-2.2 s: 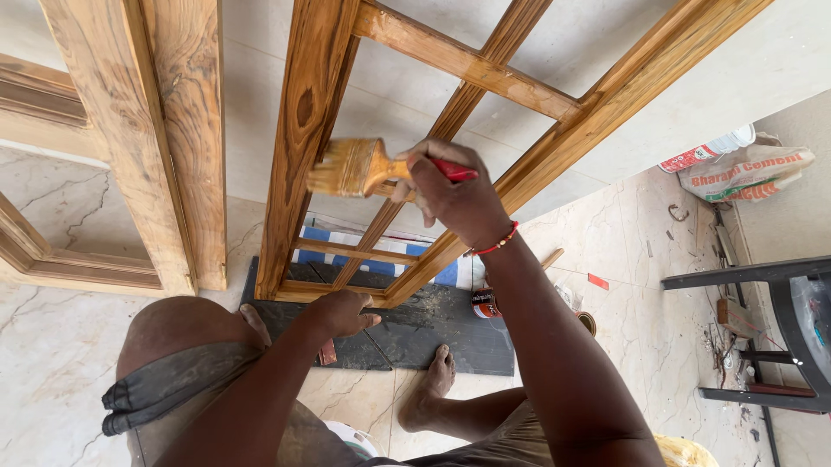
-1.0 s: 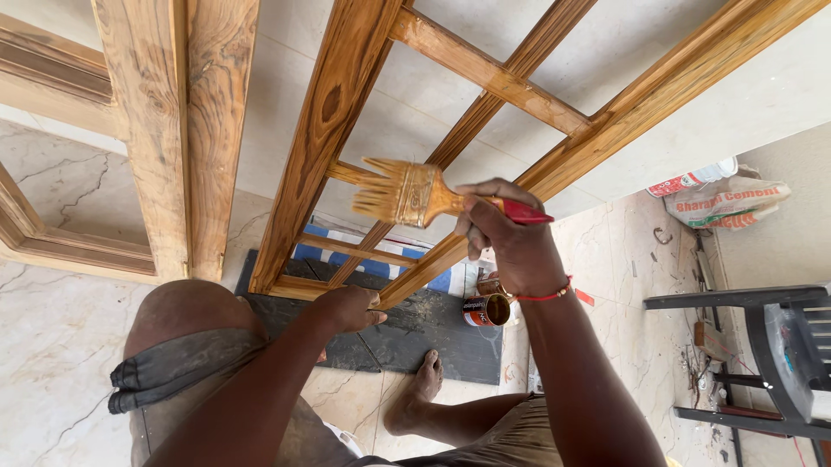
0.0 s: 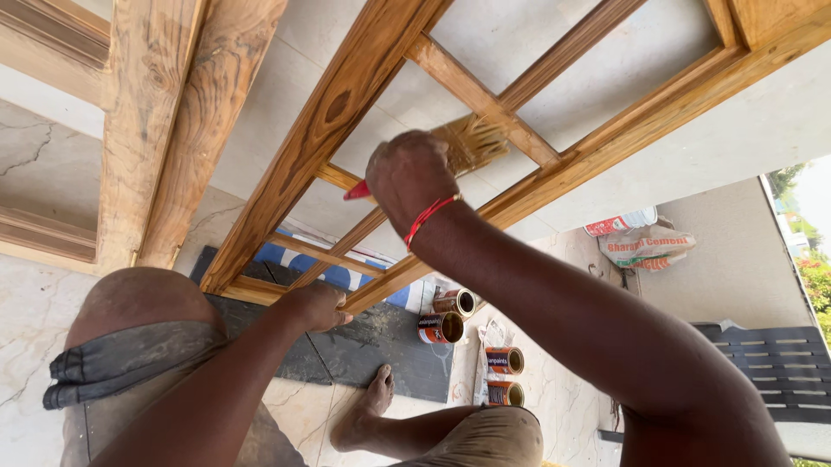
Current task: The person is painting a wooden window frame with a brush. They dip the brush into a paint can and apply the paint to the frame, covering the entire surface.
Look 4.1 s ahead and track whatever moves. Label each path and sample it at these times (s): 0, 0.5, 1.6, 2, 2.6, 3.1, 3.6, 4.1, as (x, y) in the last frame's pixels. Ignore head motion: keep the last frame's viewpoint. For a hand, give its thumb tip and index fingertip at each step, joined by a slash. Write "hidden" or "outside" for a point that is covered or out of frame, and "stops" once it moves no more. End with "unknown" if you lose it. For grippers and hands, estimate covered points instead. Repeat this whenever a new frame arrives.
red-handled paint brush: (435, 153) (410, 175) (422, 190) (494, 161) (471, 129) (509, 173) (514, 177) (533, 176)
right hand: (373, 187)/(416, 170) (381, 178)/(394, 164) (417, 215)/(422, 183) (483, 199)/(504, 179) (464, 153)/(480, 137) (511, 178)/(523, 164) (495, 196)/(509, 188) (518, 207)/(531, 193)

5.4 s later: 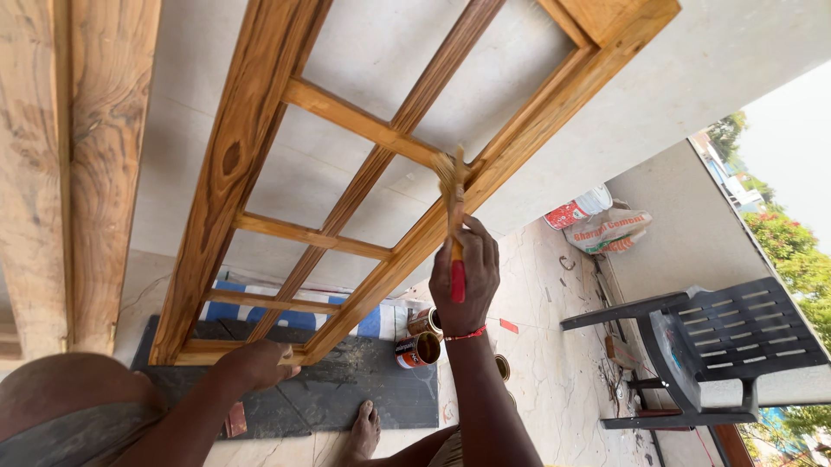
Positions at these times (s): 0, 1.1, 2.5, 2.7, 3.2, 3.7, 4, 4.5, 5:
red-handled paint brush: (454, 218) (458, 215) (278, 352) (254, 341) (261, 342) (248, 343) (289, 331) (278, 344) (300, 338)
left hand: (298, 373)/(286, 353) (299, 378)/(286, 356) (329, 438)/(307, 452) (334, 418)/(306, 437) (334, 408)/(302, 428) (339, 401)/(308, 425) (338, 398)/(307, 421) (339, 399)/(306, 422) (320, 412)/(282, 426)
right hand: (445, 241)/(454, 234) (445, 233)/(457, 228) (287, 385)/(273, 362) (264, 369)/(255, 350) (264, 361)/(260, 345) (253, 355)/(245, 341) (284, 349)/(281, 334) (298, 370)/(290, 355) (297, 350)/(295, 337)

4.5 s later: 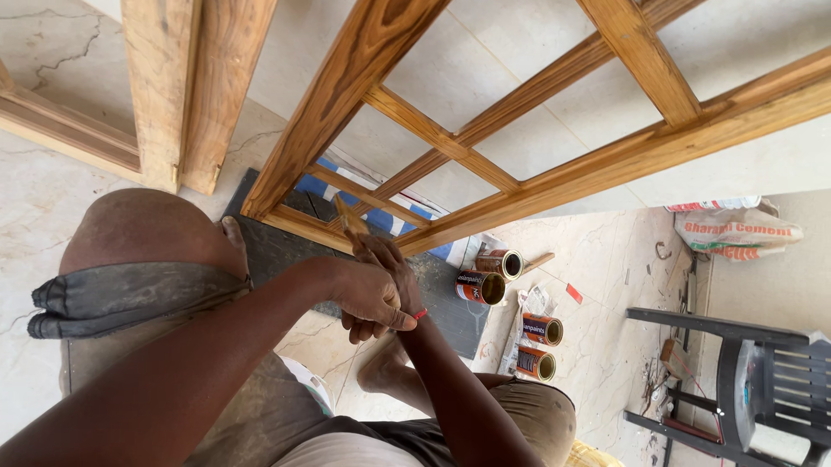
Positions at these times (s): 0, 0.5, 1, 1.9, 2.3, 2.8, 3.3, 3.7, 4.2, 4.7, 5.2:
red-handled paint brush: (355, 237) (383, 241) (413, 253) (419, 254) (436, 257) (411, 246) (402, 237) (349, 237) (353, 225) (339, 220) (426, 263)
left hand: (415, 325)/(372, 332) (385, 325)/(345, 325) (383, 318)/(343, 320) (387, 315)/(345, 318) (387, 316)/(346, 319) (391, 317)/(348, 319) (391, 322)/(351, 323) (402, 363)/(360, 364) (420, 339)/(374, 343) stops
right hand: (367, 271)/(364, 253) (375, 252)/(378, 238) (409, 263)/(410, 259) (418, 274)/(418, 263) (428, 273)/(429, 263) (392, 269)/(394, 256) (383, 266)/(381, 251) (337, 282)/(334, 263) (355, 265)/(350, 247) (339, 261)/(335, 243) (419, 289)/(418, 272)

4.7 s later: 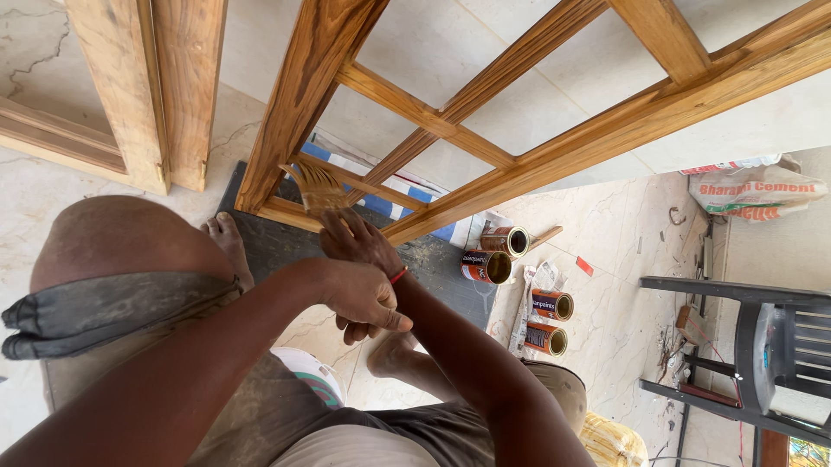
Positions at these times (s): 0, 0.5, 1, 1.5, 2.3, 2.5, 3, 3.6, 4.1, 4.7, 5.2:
red-handled paint brush: (327, 210) (421, 249) (421, 248) (351, 265) (348, 249) (322, 237) (312, 237) (353, 241) (372, 249) (434, 255) (610, 183)
left hand: (411, 329)/(365, 334) (410, 332)/(363, 335) (365, 142)/(355, 184) (339, 119)/(340, 164) (341, 118)/(343, 161) (339, 117)/(341, 159) (337, 119)/(340, 160) (350, 124)/(347, 165) (355, 130)/(352, 174) (362, 127)/(354, 180) (395, 198)/(375, 200)
right hand: (330, 252)/(324, 234) (415, 276)/(412, 259) (416, 274)/(416, 262) (350, 286)/(341, 270) (346, 256)/(338, 241) (324, 247)/(320, 225) (309, 237)/(307, 223) (356, 253)/(357, 244) (366, 259)/(366, 241) (423, 269)/(430, 255) (581, 217)/(594, 179)

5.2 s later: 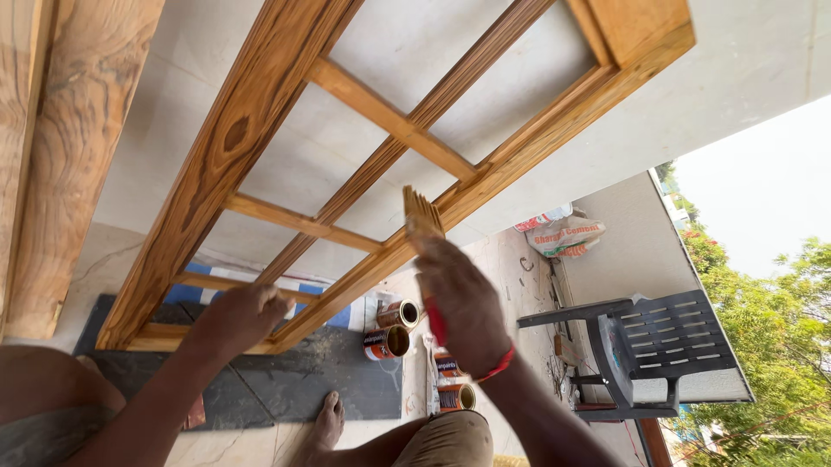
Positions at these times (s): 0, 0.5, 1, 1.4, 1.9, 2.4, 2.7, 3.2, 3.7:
red-handled paint brush: (427, 253) (440, 238) (408, 220) (387, 236) (369, 250) (373, 256) (378, 266) (425, 253) (376, 257)
left hand: (292, 299)/(275, 305) (292, 324)/(269, 334) (290, 325)/(271, 335) (290, 327)/(269, 334) (288, 328)/(268, 335) (285, 334)/(263, 337) (278, 334)/(256, 341) (266, 344)/(245, 352) (255, 346)/(237, 348)
right hand: (419, 277)/(417, 253) (438, 260)/(433, 233) (398, 241)/(400, 226) (368, 253)/(375, 238) (357, 269)/(360, 252) (352, 285)/(362, 271) (352, 293)/(366, 273) (427, 249)/(433, 247) (382, 252)/(376, 251)

